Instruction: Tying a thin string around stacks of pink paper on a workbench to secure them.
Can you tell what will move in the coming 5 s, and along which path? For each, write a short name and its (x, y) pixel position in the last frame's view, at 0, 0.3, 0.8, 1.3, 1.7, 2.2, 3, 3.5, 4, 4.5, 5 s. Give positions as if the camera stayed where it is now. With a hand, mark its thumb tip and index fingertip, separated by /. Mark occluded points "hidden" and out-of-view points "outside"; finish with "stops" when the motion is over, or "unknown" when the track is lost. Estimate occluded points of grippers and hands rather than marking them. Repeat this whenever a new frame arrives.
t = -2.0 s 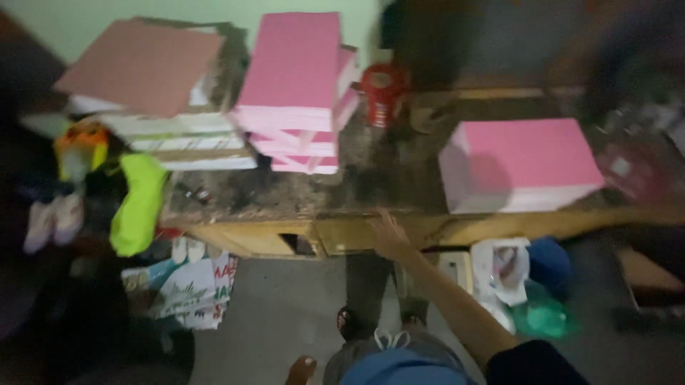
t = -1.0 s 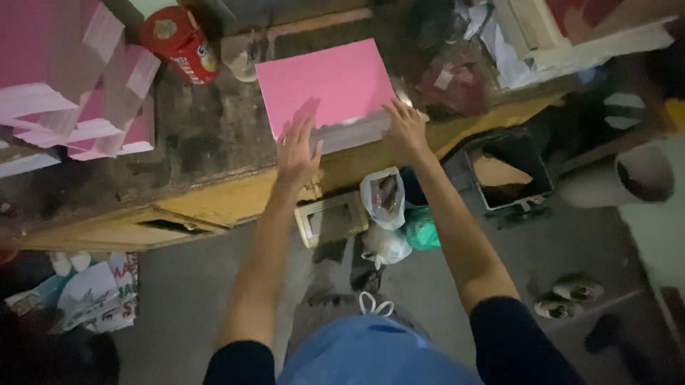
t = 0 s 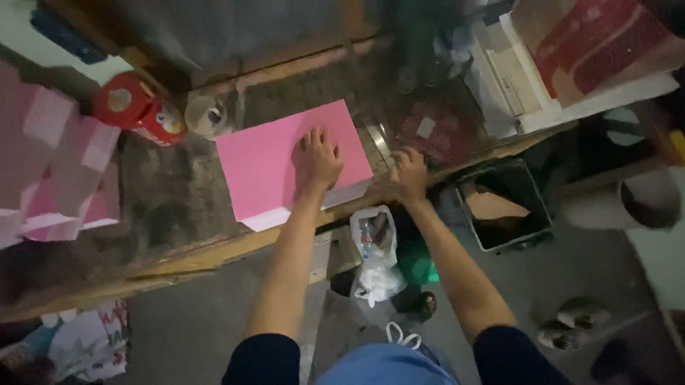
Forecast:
thin string: hidden hidden (396, 141) (386, 190) (364, 186) (357, 230) (379, 217) (392, 214) (351, 221) (327, 207) (319, 195)
left hand: (341, 145)/(330, 134) (339, 138)/(330, 121) (369, 147)/(371, 116) (363, 187)/(333, 174) (346, 209)/(354, 207) (360, 240)/(361, 244) (338, 228)/(340, 228) (336, 232)/(338, 234) (347, 223)/(348, 234) (312, 210)/(312, 208) (303, 191)/(304, 198)
right hand: (392, 170)/(394, 154) (388, 158)/(389, 145) (407, 147)/(397, 138) (398, 170)/(379, 158) (392, 186)/(374, 173) (356, 244)/(349, 207) (411, 209)/(422, 214) (433, 205)/(434, 206) (350, 222)/(342, 214) (336, 206)/(334, 206) (327, 194)/(344, 204)

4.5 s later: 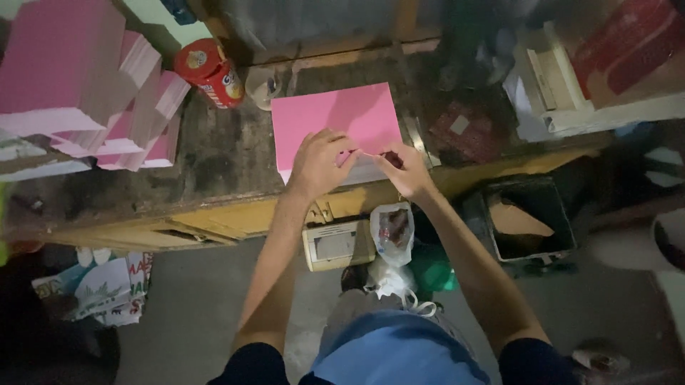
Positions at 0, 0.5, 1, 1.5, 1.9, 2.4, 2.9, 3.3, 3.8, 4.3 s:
thin string: (369, 155) (363, 147) (391, 127) (401, 98) (394, 86) (389, 82) (392, 78) stops
left hand: (357, 152)/(357, 152) (351, 139)/(350, 146) (379, 123)/(376, 129) (395, 104)/(373, 85) (386, 98)/(378, 83) (371, 114)/(372, 88) (377, 111)/(370, 95) (378, 110)/(367, 104) (371, 103)/(364, 95) (380, 89)/(369, 101)
right hand: (377, 156)/(375, 157) (370, 149)/(383, 160) (403, 130)/(402, 132) (404, 104)/(404, 106) (394, 89)/(395, 89) (389, 89)/(391, 90) (392, 84)/(392, 85) stops

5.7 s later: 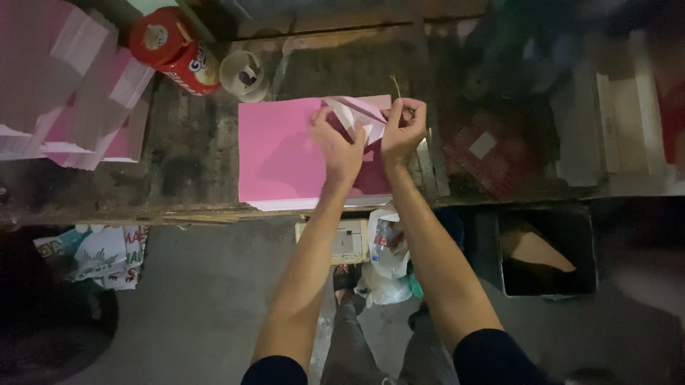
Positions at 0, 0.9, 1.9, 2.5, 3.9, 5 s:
left hand: (359, 125)/(337, 110) (363, 109)/(355, 114) (373, 109)/(362, 115) (376, 105)/(360, 111) (354, 123)/(357, 124) (360, 123)/(368, 103)

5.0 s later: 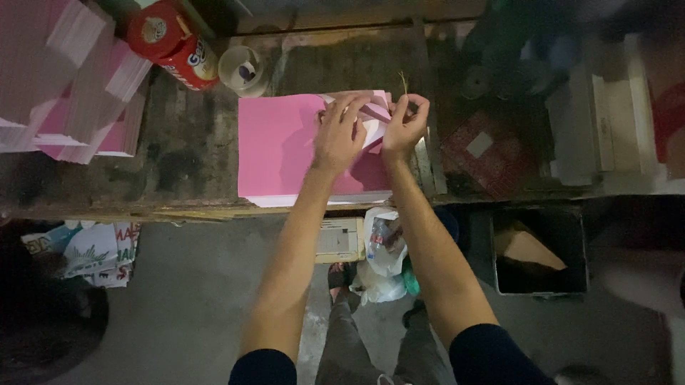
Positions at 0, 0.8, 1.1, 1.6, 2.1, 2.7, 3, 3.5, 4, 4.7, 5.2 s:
thin string: (405, 87) (408, 87) (408, 87) (409, 88) (409, 87) (409, 87) (408, 87) (407, 87) (407, 87) (395, 99) (375, 109)
left hand: (360, 121)/(369, 100) (361, 124)/(381, 99) (364, 126)/(380, 93) (364, 127)/(380, 95) (360, 129)/(376, 101) (360, 131)/(367, 111) (360, 129)/(367, 105) (359, 127)/(373, 103) (361, 127)/(367, 109) (365, 127)/(390, 89) (370, 110)/(368, 114)
right hand: (405, 98)/(405, 97) (408, 98)/(408, 96) (408, 98)/(408, 96) (409, 100)/(409, 98) (409, 99)/(409, 98) (408, 98)/(409, 97) (409, 98)/(410, 98) (409, 98)/(410, 96) (409, 97)/(409, 96) (389, 99)/(391, 97) (374, 119)/(378, 113)

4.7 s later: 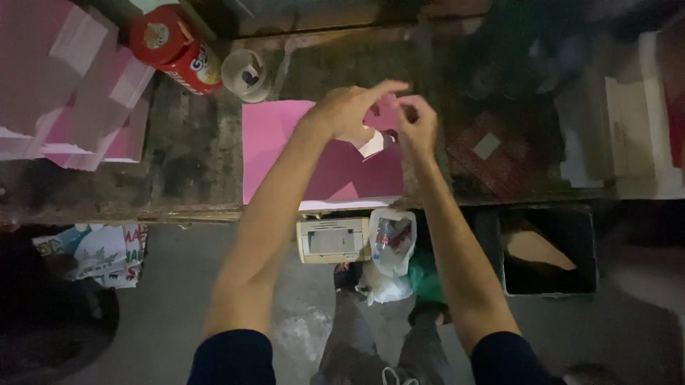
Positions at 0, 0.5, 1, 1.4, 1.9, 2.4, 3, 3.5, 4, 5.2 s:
thin string: (398, 103) (377, 113) (396, 123) (403, 126) (403, 127) (244, 115) (241, 208) (255, 217) (294, 228) (366, 204)
left hand: (368, 133)/(393, 94) (372, 114)/(371, 118) (345, 111)/(321, 91) (277, 102)/(266, 86) (238, 121)/(242, 131) (231, 120)/(233, 120) (234, 213)/(237, 216) (253, 224)/(256, 228) (277, 235)/(281, 235) (320, 201)/(327, 205)
right hand: (391, 102)/(394, 101) (377, 123)/(381, 116) (394, 133)/(391, 128) (403, 131)/(400, 126) (410, 136)/(410, 129) (425, 157)/(422, 145) (416, 203)/(413, 205) (417, 225)/(410, 215) (417, 226)/(406, 212) (398, 189)/(396, 191)

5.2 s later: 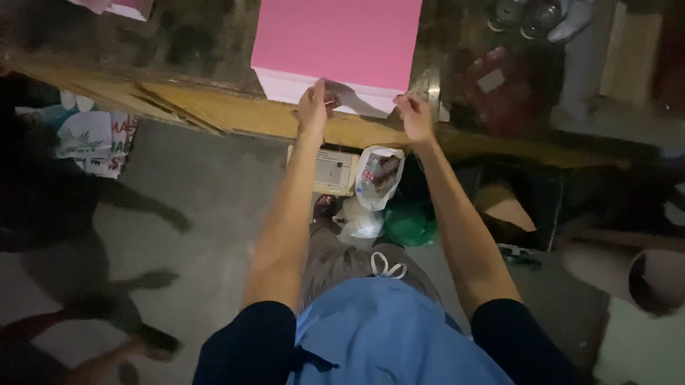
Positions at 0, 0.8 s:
thin string: (364, 102) (383, 132)
left hand: (322, 83)/(327, 93) (385, 154)/(388, 161)
right hand: (397, 96)/(394, 98) (409, 104)/(401, 108)

